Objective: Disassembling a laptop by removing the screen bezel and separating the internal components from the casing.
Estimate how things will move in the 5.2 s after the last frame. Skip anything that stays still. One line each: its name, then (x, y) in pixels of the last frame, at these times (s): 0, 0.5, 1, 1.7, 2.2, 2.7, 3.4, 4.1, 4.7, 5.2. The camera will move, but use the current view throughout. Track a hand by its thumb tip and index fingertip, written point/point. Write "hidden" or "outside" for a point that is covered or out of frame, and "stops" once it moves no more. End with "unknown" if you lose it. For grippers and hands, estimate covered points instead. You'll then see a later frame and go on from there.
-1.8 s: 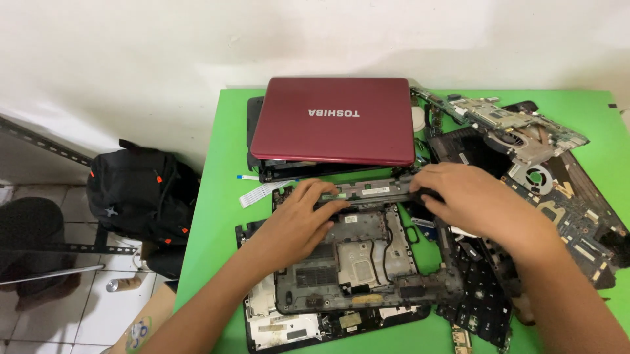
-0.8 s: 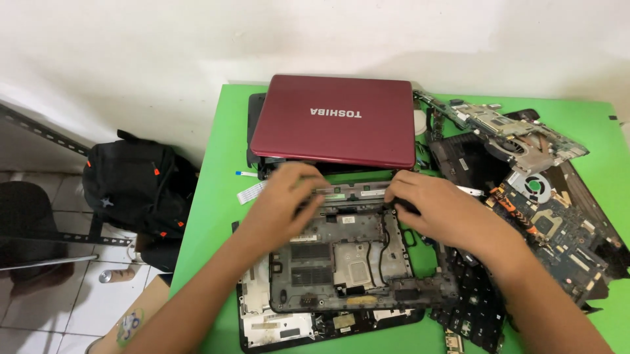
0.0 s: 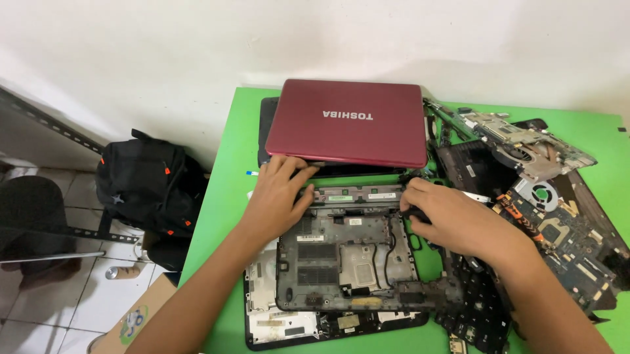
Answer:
red Toshiba laptop screen assembly: (348, 122) (348, 122) (348, 121) (348, 122) (349, 122) (350, 122) (347, 116) (368, 68) (336, 95) (354, 122)
left hand: (312, 186)/(316, 171) (314, 180)/(318, 166) (316, 185)/(320, 169) (316, 185)/(318, 170) (315, 187)/(313, 171) (303, 179)/(300, 172) (279, 140)/(283, 120) (288, 55)/(286, 48) (267, 46)/(264, 42) (321, 115)/(314, 82)

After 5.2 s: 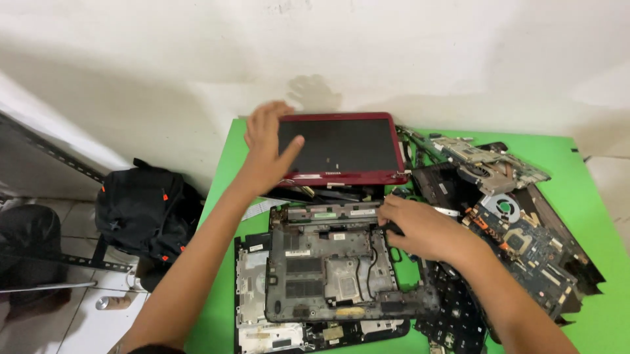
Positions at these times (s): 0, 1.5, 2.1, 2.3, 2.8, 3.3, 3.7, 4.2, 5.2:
small black wiping cloth: (393, 228) (386, 215) (392, 205) (391, 220) (415, 209) (420, 216) (421, 213) (409, 210) (411, 205)
left hand: (302, 142)/(296, 114) (341, 224)/(351, 208) (338, 220)/(349, 213) stops
right hand: (390, 235)/(386, 230) (379, 216)/(378, 211) (387, 212)/(387, 203) (386, 224)/(385, 218) (411, 214)/(404, 206) (411, 220)/(406, 213) (416, 221)/(410, 213) (406, 214)/(400, 205) (411, 207)/(404, 200)

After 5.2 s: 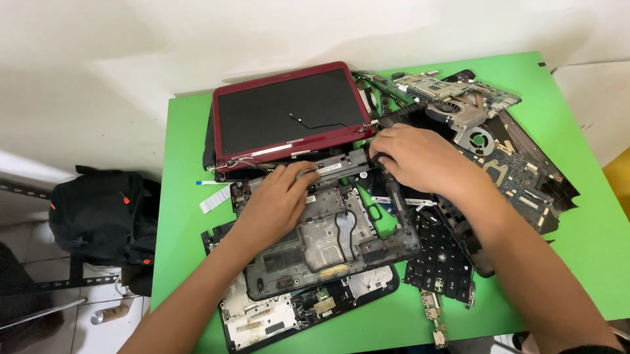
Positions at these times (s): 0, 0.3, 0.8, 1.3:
small black wiping cloth: (382, 158) (379, 157) (379, 154) (382, 212)
right hand: (382, 161)/(375, 154) (379, 160)/(375, 155) (377, 157)/(376, 152) (353, 176)/(351, 145)

